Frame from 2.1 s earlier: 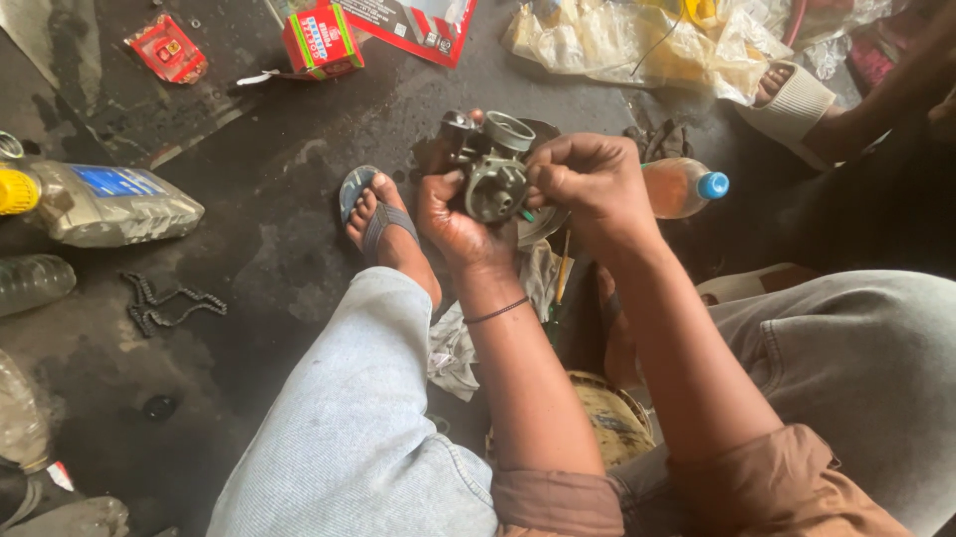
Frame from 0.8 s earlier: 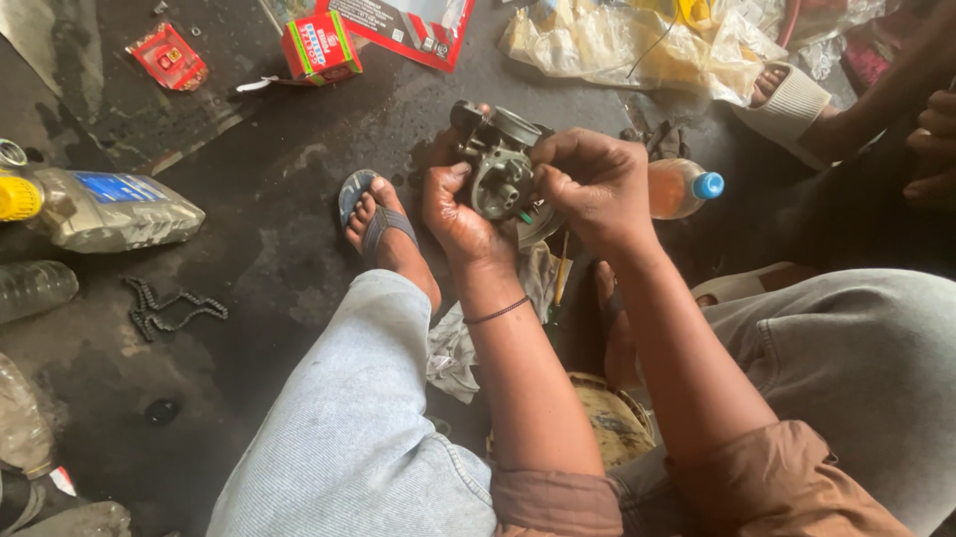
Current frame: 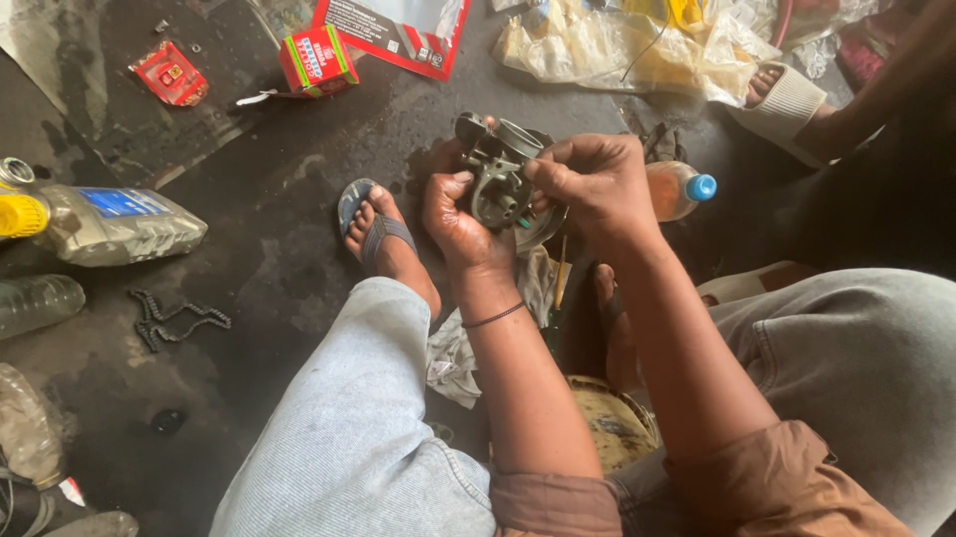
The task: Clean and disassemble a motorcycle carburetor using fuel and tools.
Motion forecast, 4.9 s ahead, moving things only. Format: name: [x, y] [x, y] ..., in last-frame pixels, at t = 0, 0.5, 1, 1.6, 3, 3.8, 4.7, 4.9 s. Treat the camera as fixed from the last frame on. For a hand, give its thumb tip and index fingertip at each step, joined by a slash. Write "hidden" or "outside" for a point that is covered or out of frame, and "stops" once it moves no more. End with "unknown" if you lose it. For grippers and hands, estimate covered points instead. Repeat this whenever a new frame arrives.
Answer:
metal carburetor body: [499, 170] [490, 172] [502, 181] [507, 173] [495, 142] [484, 160] [474, 176] [471, 172]
left hand: [457, 175]/[465, 129] [445, 175]/[454, 123] [454, 184]/[463, 136] [464, 183]/[472, 132] [470, 169]/[478, 121] [449, 171]/[455, 134] [436, 183]/[437, 164] [432, 177]/[433, 146]
right hand: [535, 167]/[534, 172] [558, 162]/[552, 168] [562, 143]/[555, 142] [544, 161]/[542, 175] [503, 181]/[498, 166] [567, 117]/[578, 111] [673, 44]/[688, 37] [665, 47]/[680, 42]

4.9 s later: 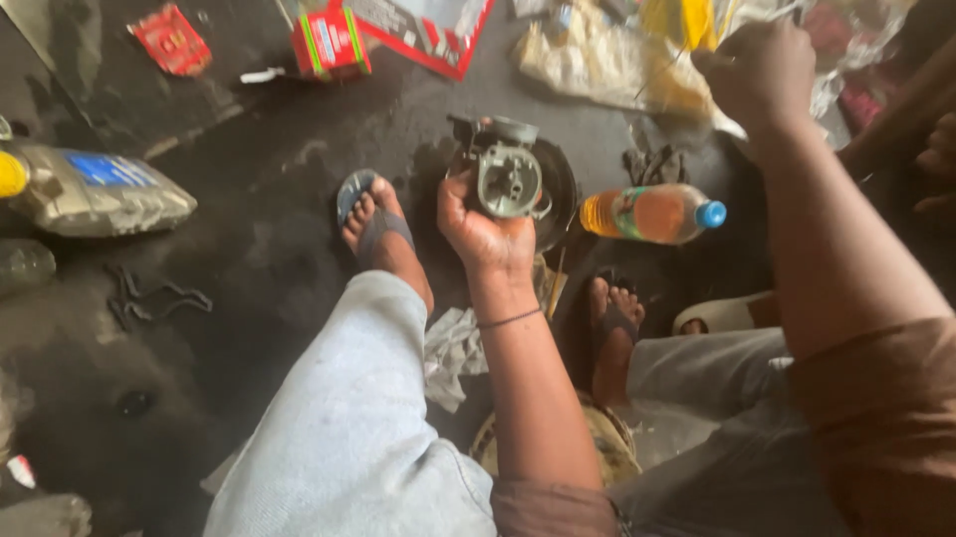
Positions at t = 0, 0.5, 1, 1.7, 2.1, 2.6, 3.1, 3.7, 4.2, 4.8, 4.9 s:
metal carburetor body: [506, 170] [501, 158] [494, 165] [561, 182] [565, 204] [573, 203] [579, 207] [595, 215] [601, 205] [620, 221] [625, 215]
plastic bottle of orange fuel with blue cap: [650, 213] [650, 213] [662, 260] outside hidden hidden hidden hidden outside hidden hidden
left hand: [467, 171]/[472, 140] [513, 171]/[485, 127] [455, 172]/[467, 152] [525, 173]/[548, 149] [523, 183]/[552, 167] [536, 180]/[564, 169] [543, 179]/[564, 165] [562, 180]/[582, 178] [567, 186]/[587, 174] [595, 202]/[617, 164] [603, 206]/[601, 159]
right hand: [704, 70]/[719, 67] [637, 148]/[652, 140] [644, 247]/[658, 237] outside outside outside outside [930, 338]/outside outside outside outside

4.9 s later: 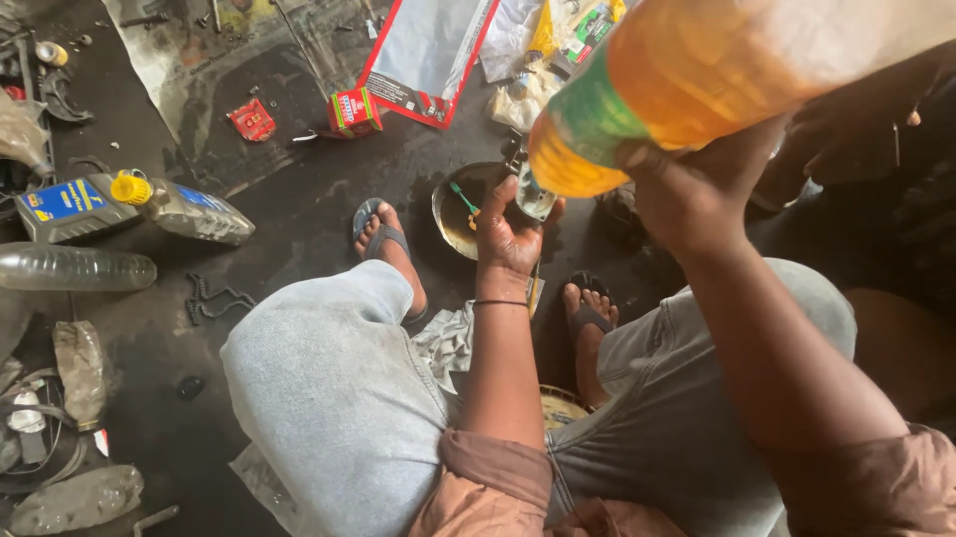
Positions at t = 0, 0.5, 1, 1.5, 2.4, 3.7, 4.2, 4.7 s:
metal carburetor body: [530, 191] [527, 188] [524, 177] [475, 175] [502, 188] [526, 195] stops
plastic bottle of orange fuel with blue cap: [710, 67] [688, 76] [702, 92] [684, 69] [663, 83] [689, 51] [694, 38] [696, 41]
left hand: [510, 181]/[513, 162] [490, 179]/[518, 155] [509, 201]/[511, 161] [510, 182]/[440, 148] [523, 204]/[504, 159] [510, 216]/[510, 165] stops
right hand: [625, 160]/[724, 57] [611, 167]/[703, 62] [634, 187]/[742, 83] [593, 161]/[647, 76] [570, 169]/[609, 113] [646, 127]/[731, 38] [649, 99]/[725, 24] [649, 116]/[719, 36]

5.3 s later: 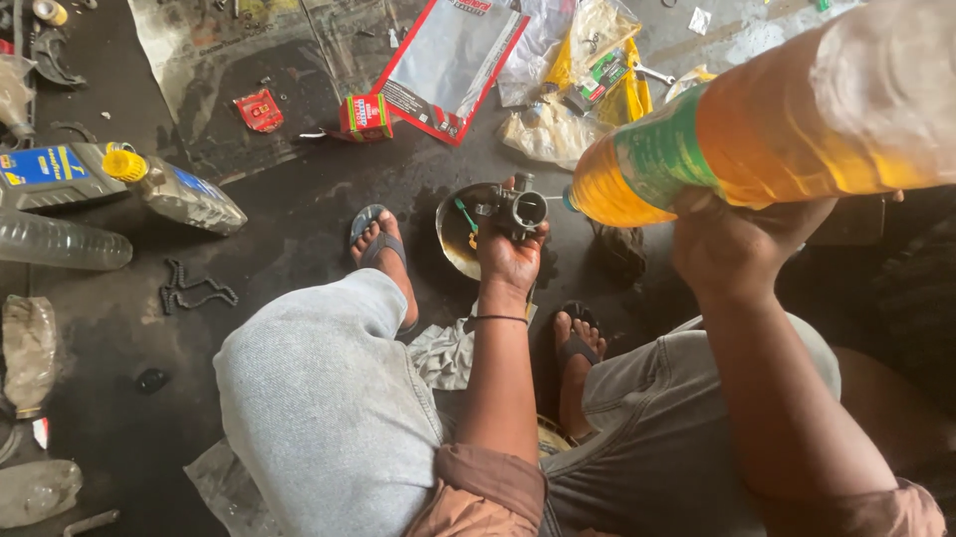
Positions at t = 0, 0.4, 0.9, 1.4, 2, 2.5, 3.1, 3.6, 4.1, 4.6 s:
metal carburetor body: [520, 209] [527, 209] [527, 211] [526, 211] [534, 194] [542, 199] [538, 196] [537, 194] [506, 183] [496, 118]
plastic bottle of orange fuel with blue cap: [762, 131] [744, 134] [735, 131] [727, 137] [731, 148] [734, 134] [721, 133] [724, 136] [727, 102] [690, 115]
left hand: [494, 199]/[511, 180] [496, 200]/[515, 191] [496, 202]/[517, 190] [495, 200]/[518, 186] [509, 199]/[529, 189] [517, 205]/[541, 201] [515, 203]/[538, 198] [517, 194]/[506, 194] [501, 203]/[486, 153] [478, 144]/[460, 77]
right hand: [701, 189]/[794, 144] [669, 199]/[739, 133] [666, 213]/[725, 129] [656, 219]/[707, 139] [647, 192]/[723, 143] [656, 190]/[712, 134] [655, 193]/[750, 137] [658, 199]/[755, 142] [714, 144]/[772, 82] [730, 58]/[701, 55]

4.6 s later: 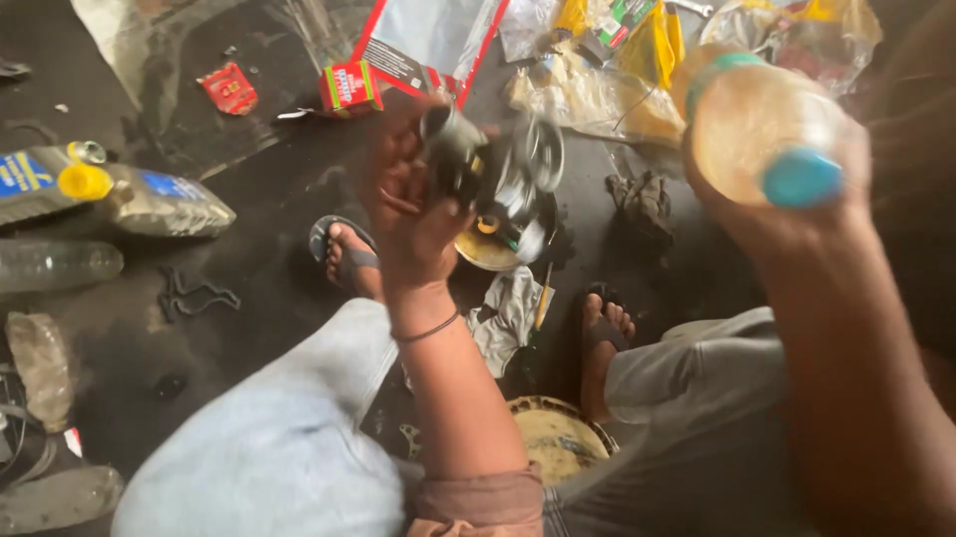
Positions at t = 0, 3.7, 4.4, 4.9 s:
metal carburetor body: [485, 161] [451, 171] stops
plastic bottle of orange fuel with blue cap: [762, 131] [751, 292] [628, 278] [638, 266]
small round metal float bowl: hidden [520, 277] [491, 277] [485, 280]
left hand: [463, 194]/[436, 103] [527, 297]/[511, 257] [494, 294]/[473, 256] [468, 284]/[476, 252]
right hand: [836, 53]/[791, 43] [873, 228]/[830, 240] [635, 275]/[621, 279] [541, 310]/[544, 316]

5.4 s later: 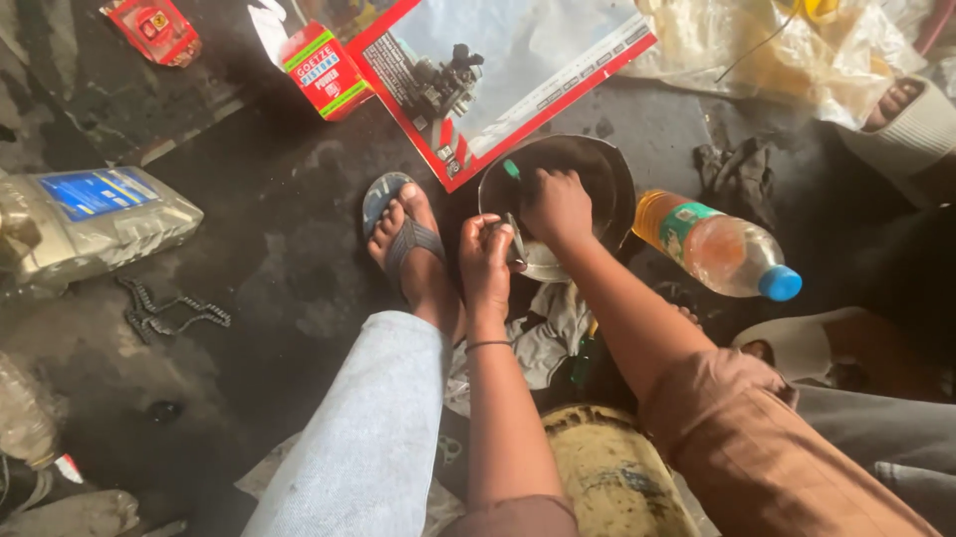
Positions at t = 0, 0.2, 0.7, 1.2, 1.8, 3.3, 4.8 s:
small round metal float bowl: [512, 242] [501, 222] [503, 215] [545, 218] [542, 207] [523, 196] [539, 215]
green toothbrush: [515, 173] [533, 163] [605, 274] [644, 275] [683, 276] [711, 259] hidden
left hand: [506, 228]/[497, 216] [485, 206]/[492, 197] [483, 190]/[500, 179] [533, 196]/[550, 192] [528, 194]/[545, 189] [499, 171]/[518, 166] [531, 192]/[539, 180]
right hand: [530, 195]/[537, 188] [539, 198]/[545, 192] [578, 241]/[577, 219] [556, 252]/[555, 247] [565, 259]/[571, 245] [556, 232]/[559, 233] [585, 246]/[579, 235]

